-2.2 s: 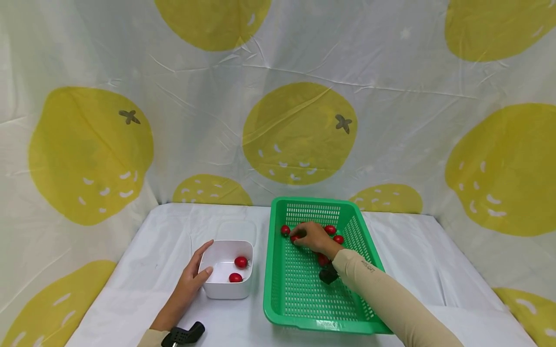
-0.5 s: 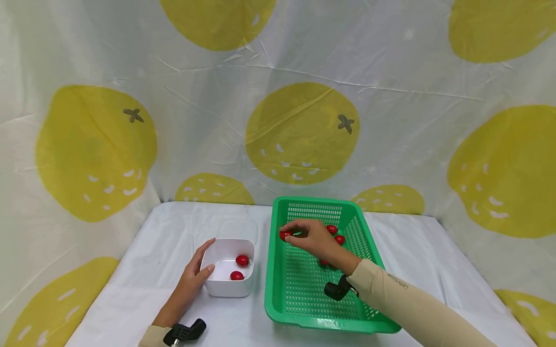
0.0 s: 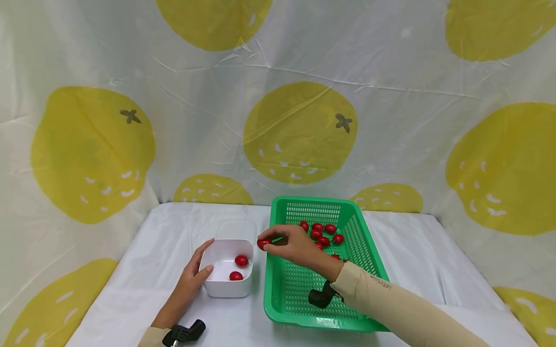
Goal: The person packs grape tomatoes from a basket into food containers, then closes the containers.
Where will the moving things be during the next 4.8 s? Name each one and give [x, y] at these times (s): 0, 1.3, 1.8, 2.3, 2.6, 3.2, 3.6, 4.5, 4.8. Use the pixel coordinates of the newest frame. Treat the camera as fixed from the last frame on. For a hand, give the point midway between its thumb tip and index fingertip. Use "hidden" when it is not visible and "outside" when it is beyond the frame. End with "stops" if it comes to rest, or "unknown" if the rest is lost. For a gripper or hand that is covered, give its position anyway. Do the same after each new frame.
red grape tomato: [263, 244] [244, 254] [246, 270] stops
right hand: [268, 244] [246, 255] [246, 254] [246, 255] [246, 254] [254, 247] [266, 235] [286, 218] [288, 216]

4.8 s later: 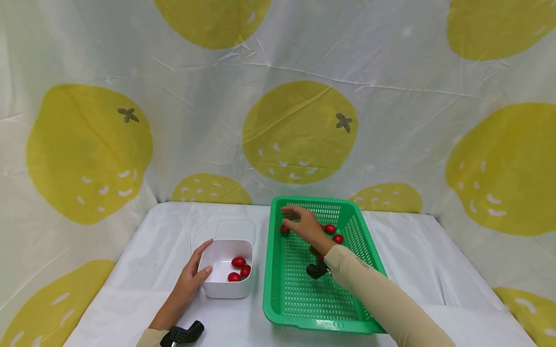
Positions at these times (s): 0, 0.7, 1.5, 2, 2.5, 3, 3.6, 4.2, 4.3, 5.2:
red grape tomato: [285, 229] [285, 228] [285, 231] [285, 232] [286, 231] [285, 223] [280, 220] [262, 228] [259, 230] [232, 240]
right hand: [288, 216] [288, 226] [288, 234] [289, 234] [290, 233] [289, 225] [286, 220] [267, 230] [264, 231] [237, 240]

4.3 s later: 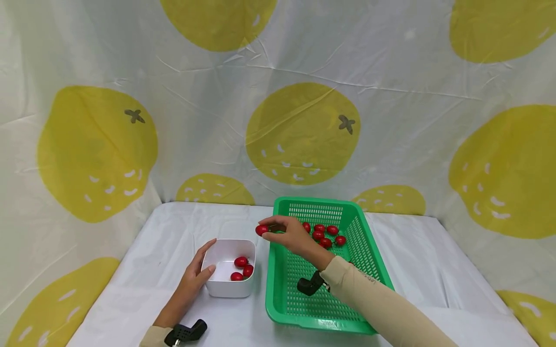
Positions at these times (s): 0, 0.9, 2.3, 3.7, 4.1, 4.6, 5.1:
red grape tomato: [261, 229] [235, 240] [231, 270] stops
right hand: [267, 231] [240, 240] [238, 246] [238, 246] [242, 242] [264, 234] [282, 226]

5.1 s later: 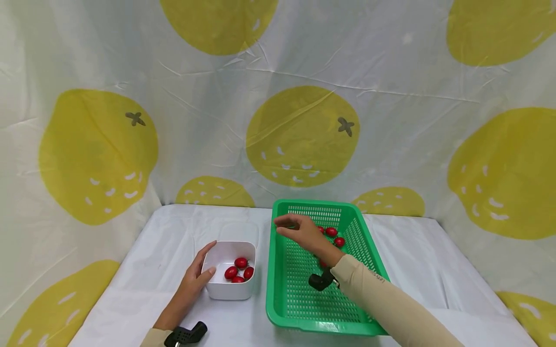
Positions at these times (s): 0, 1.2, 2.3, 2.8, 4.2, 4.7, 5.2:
red grape tomato: [305, 230] [305, 230] [301, 231] [298, 234] [295, 236] stops
right hand: [282, 227] [306, 222] [301, 232] [301, 237] stops

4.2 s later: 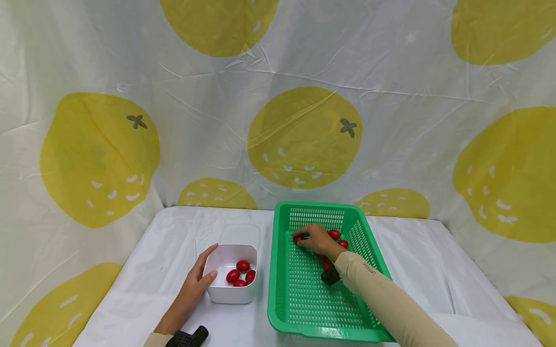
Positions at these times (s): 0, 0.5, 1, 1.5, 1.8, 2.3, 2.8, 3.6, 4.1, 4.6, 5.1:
red grape tomato: [297, 239] [296, 240] [295, 235] [293, 235] [290, 232] [275, 234] [255, 240] [237, 245] [236, 248] [223, 271] [223, 271]
right hand: [301, 241] [300, 241] [300, 237] [297, 236] [295, 233] [280, 234] [260, 241] [241, 245] stops

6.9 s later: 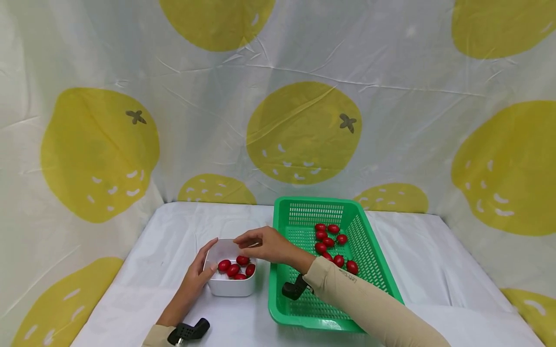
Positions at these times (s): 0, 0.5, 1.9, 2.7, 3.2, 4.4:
right hand: [241, 248] [252, 241] [339, 215] [376, 219] [376, 229] [378, 229]

